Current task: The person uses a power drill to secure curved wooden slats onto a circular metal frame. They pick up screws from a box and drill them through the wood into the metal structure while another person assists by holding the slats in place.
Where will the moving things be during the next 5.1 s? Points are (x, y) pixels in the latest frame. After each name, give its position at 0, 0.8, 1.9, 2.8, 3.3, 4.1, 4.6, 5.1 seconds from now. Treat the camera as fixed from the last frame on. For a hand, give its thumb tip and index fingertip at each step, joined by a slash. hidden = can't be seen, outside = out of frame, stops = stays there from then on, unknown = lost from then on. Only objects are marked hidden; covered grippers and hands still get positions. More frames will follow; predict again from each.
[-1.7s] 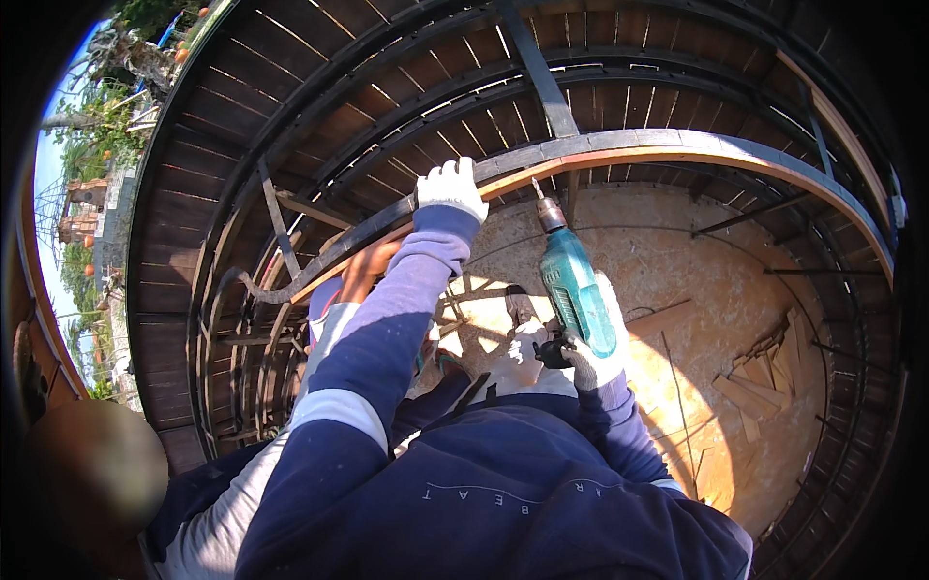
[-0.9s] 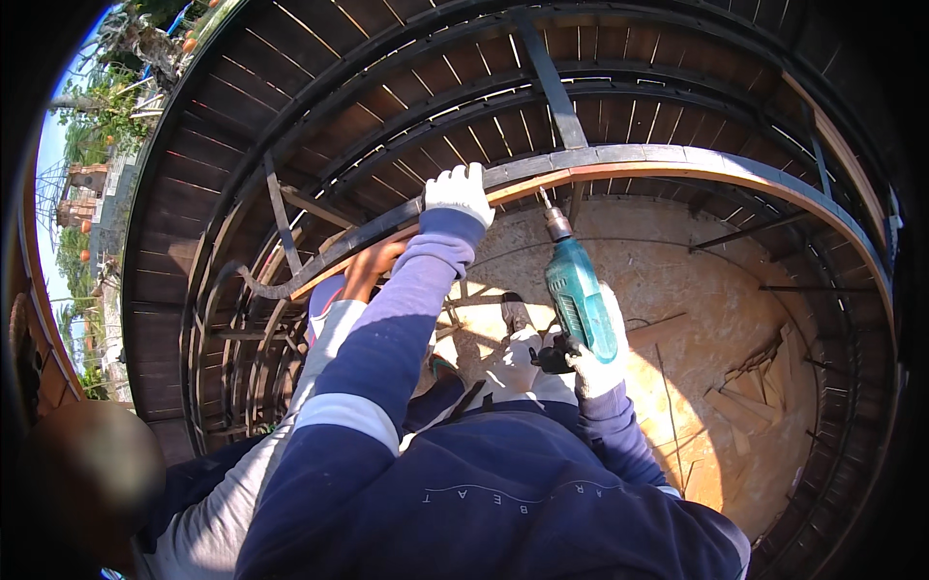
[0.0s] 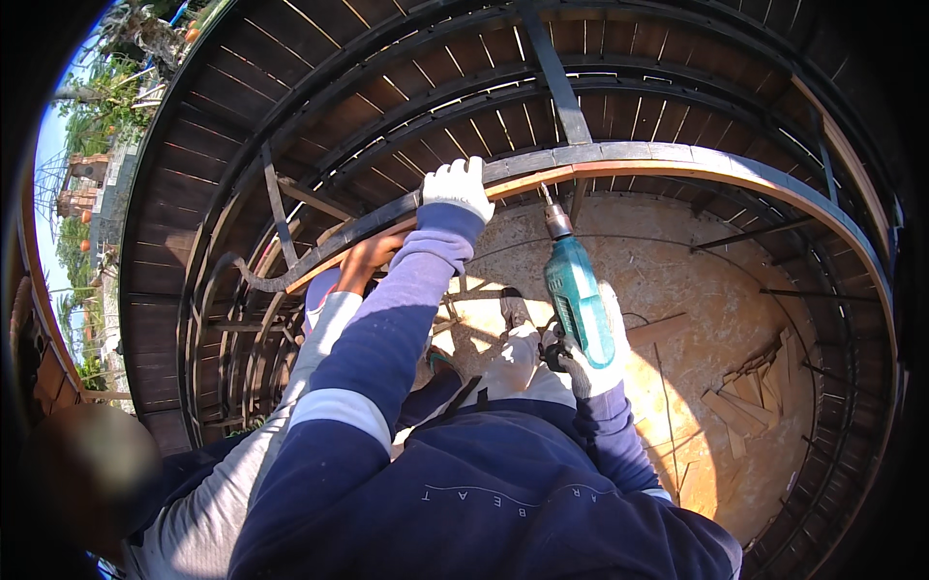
metal driver bit: (547, 194) (547, 193) (544, 191) (548, 194) (551, 195) (552, 217) stops
left hand: (488, 199)/(474, 165) (486, 198)/(474, 165) (504, 191)/(486, 151) (586, 240)/(586, 240) (584, 245)/(595, 244) (583, 261)/(596, 266) (585, 255)/(592, 259) (579, 256)/(592, 259)
right hand: (564, 344)/(601, 292) (564, 339)/(601, 289) (563, 332)/(597, 279) (566, 337)/(603, 269) (575, 337)/(596, 287) (576, 329)/(584, 313) (588, 312)/(585, 295) (574, 351)/(591, 326)

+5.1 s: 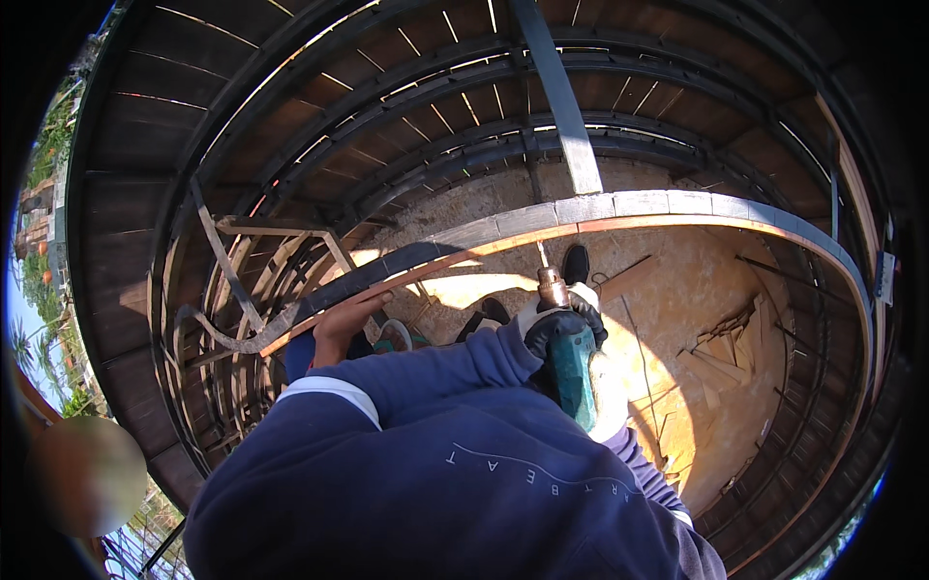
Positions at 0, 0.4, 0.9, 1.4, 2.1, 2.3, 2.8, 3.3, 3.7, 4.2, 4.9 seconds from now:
teal power drill: (569, 361) (568, 360) (596, 370) (662, 363) (755, 361) (766, 341) (750, 302) (795, 321) (841, 364) (882, 345) (877, 281)
metal driver bit: (543, 255) (543, 255) (538, 263) (538, 249) (745, 210) (715, 190) (710, 190) (804, 161) (883, 218) hidden hidden
left hand: (578, 326)/(589, 320) (575, 320)/(590, 315) (608, 332)/(625, 329) (548, 259)/(564, 257) (756, 226)/(760, 214) (722, 182)/(734, 187) (717, 183)/(725, 177) (803, 112)/(810, 144) unknown
right hand: (565, 385)/(581, 359) (571, 387)/(591, 355) (622, 386)/(616, 365) (644, 408)/(684, 361) (744, 427)/(771, 349) (767, 411)/(775, 324) (744, 371)/(772, 293) (754, 385)/(806, 309) (778, 411)/(848, 380) (851, 378)/(881, 356) (865, 325)/(890, 298)

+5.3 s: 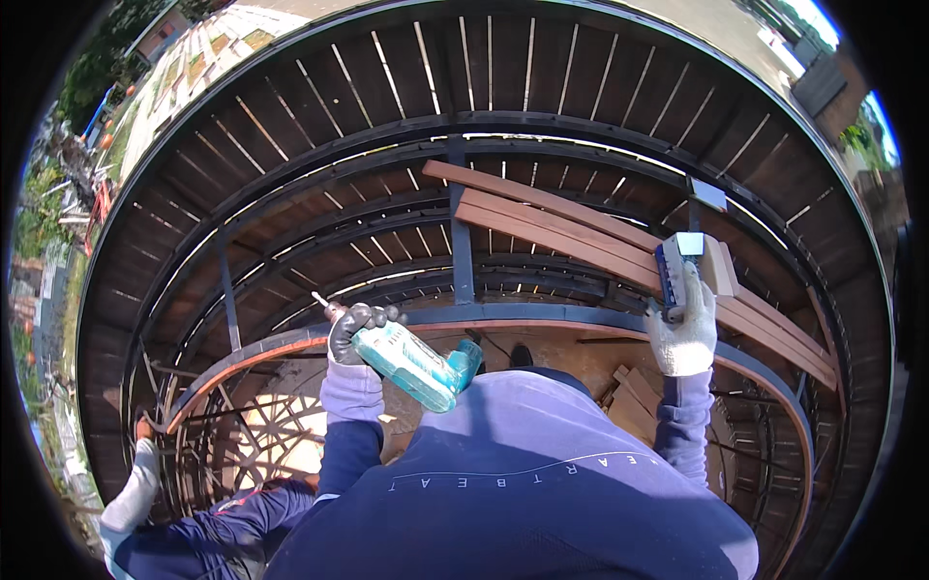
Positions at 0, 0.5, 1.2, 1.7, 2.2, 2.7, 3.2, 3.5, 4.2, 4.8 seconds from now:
teal power drill: (404, 361) (411, 399) (320, 471) (269, 500) (225, 461) (205, 456) (211, 447) (203, 438) (209, 435) (195, 443)
open cardboard box of screws: (692, 270) (702, 243) (358, 274) (237, 323) (227, 328) (246, 319) (238, 321) stops
metal driver bit: (319, 299) (330, 377) hidden hidden hidden hidden (177, 426) (172, 416) (178, 428) (169, 434)
left hand: (359, 312)/(362, 322) (368, 369)/(377, 374) (279, 463)/(285, 464) (243, 499)/(247, 500) (204, 451)/(208, 450) (185, 440)/(188, 440) (189, 429)/(193, 426) (183, 417)/(188, 415) (186, 422)/(191, 418) (177, 428)/(182, 433)
right hand: (657, 310)/(690, 266) (695, 281)/(704, 275) (387, 319)/(372, 312) (257, 352)/(247, 346) (227, 346)/(227, 340) (241, 329)/(243, 323) (241, 330)/(243, 325) (245, 334)/(244, 319) (252, 315)/(255, 313) (252, 302)/(253, 302)

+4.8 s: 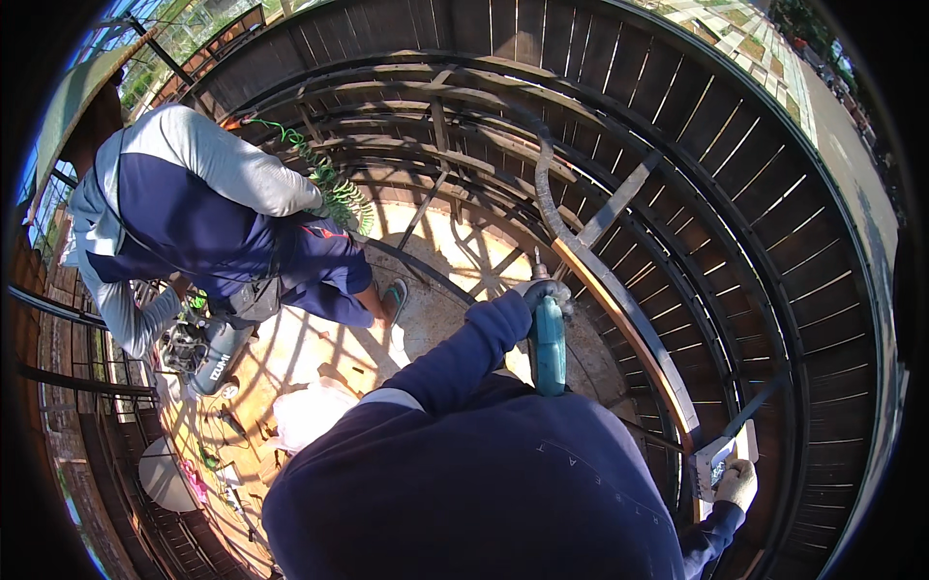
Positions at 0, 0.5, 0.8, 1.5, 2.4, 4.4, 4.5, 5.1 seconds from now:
teal power drill: (549, 336) (545, 327) (574, 364) (597, 434) (554, 386) (575, 384) (575, 386) (559, 407)
metal driver bit: (537, 255) (571, 253) (640, 338) (617, 454) (585, 407) (648, 351) (649, 347) (621, 356)
small metal screw: hidden hidden hidden (594, 514) (578, 431) (665, 344) (666, 339) (630, 348)
left hand: (560, 287)/(553, 296) (571, 294)/(569, 298) (607, 379)/(605, 376) (581, 454)/(584, 448) (542, 398)/(546, 391) (612, 390)/(607, 387) (622, 388)/(616, 388) (605, 393)/(600, 392)
right hand: (735, 474)/(733, 468) (727, 518)/(743, 507) (643, 494)/(664, 478) (593, 528)/(615, 520) (585, 449)/(621, 432) (539, 412)/(580, 410) (545, 413)/(576, 410) (569, 436)/(563, 416)

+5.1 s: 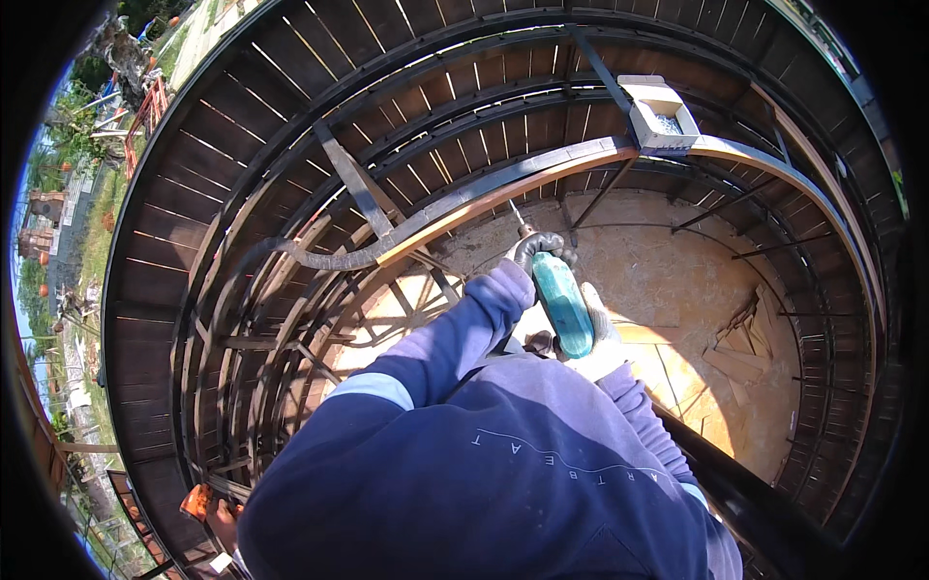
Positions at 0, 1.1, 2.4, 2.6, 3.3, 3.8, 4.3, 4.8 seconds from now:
teal power drill: (559, 296) (548, 290) (545, 296) (546, 294) (544, 294) (546, 293) stops
left hand: (554, 240)/(552, 246) (541, 238)/(541, 241) (538, 242)/(543, 247) (540, 237)/(542, 244) (536, 233)/(537, 244) (536, 234)/(539, 240) (537, 233)/(539, 238) (531, 228)/(534, 234)
right hand: (593, 291)/(570, 294) (577, 286)/(558, 285) (550, 306)/(555, 292) (565, 298)/(555, 287) (571, 299)/(559, 292) (571, 296)/(553, 290) (570, 292)/(552, 287) (566, 288)/(547, 283)

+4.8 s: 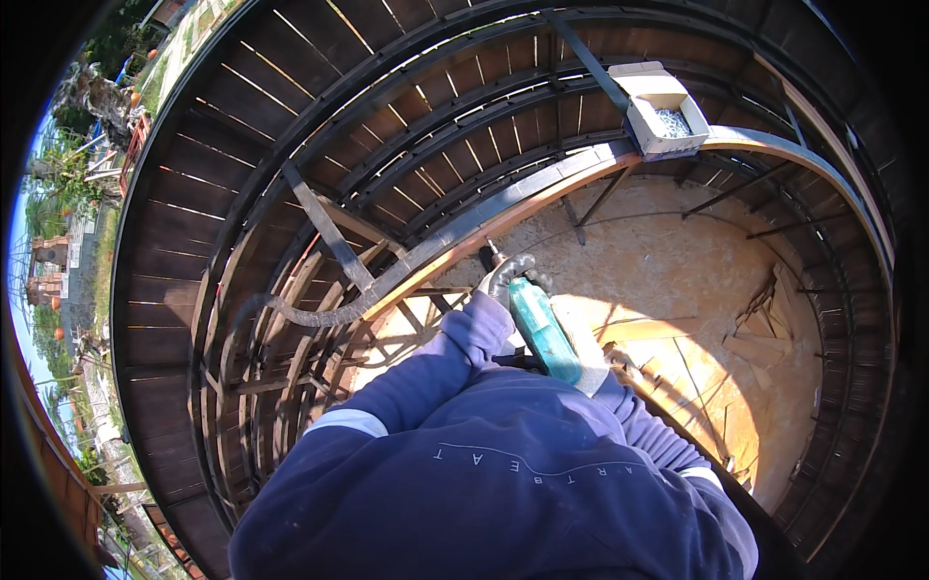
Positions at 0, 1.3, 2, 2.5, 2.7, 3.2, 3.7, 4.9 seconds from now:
left hand: (524, 261)/(528, 267) (540, 278)/(549, 287) (537, 279)/(546, 284) (531, 273)/(539, 275) (532, 276)/(542, 280) (544, 287)/(548, 289) (541, 282)/(549, 288) (538, 280)/(547, 284)

